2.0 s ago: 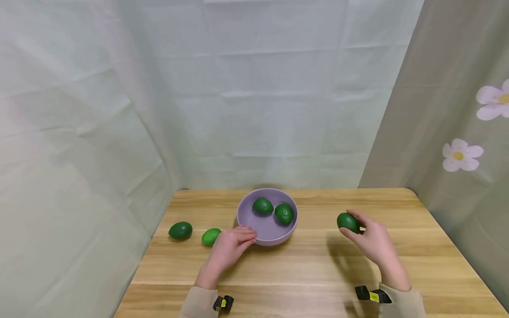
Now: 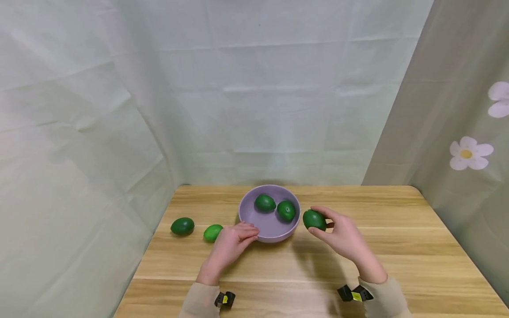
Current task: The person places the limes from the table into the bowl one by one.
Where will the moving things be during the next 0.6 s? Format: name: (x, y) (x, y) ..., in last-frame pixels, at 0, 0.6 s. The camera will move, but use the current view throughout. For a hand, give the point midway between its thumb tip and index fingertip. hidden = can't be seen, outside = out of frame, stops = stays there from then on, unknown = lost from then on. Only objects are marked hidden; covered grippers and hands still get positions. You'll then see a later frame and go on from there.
dark green lime: (315, 221) (296, 215)
right hand: (301, 219) (283, 214)

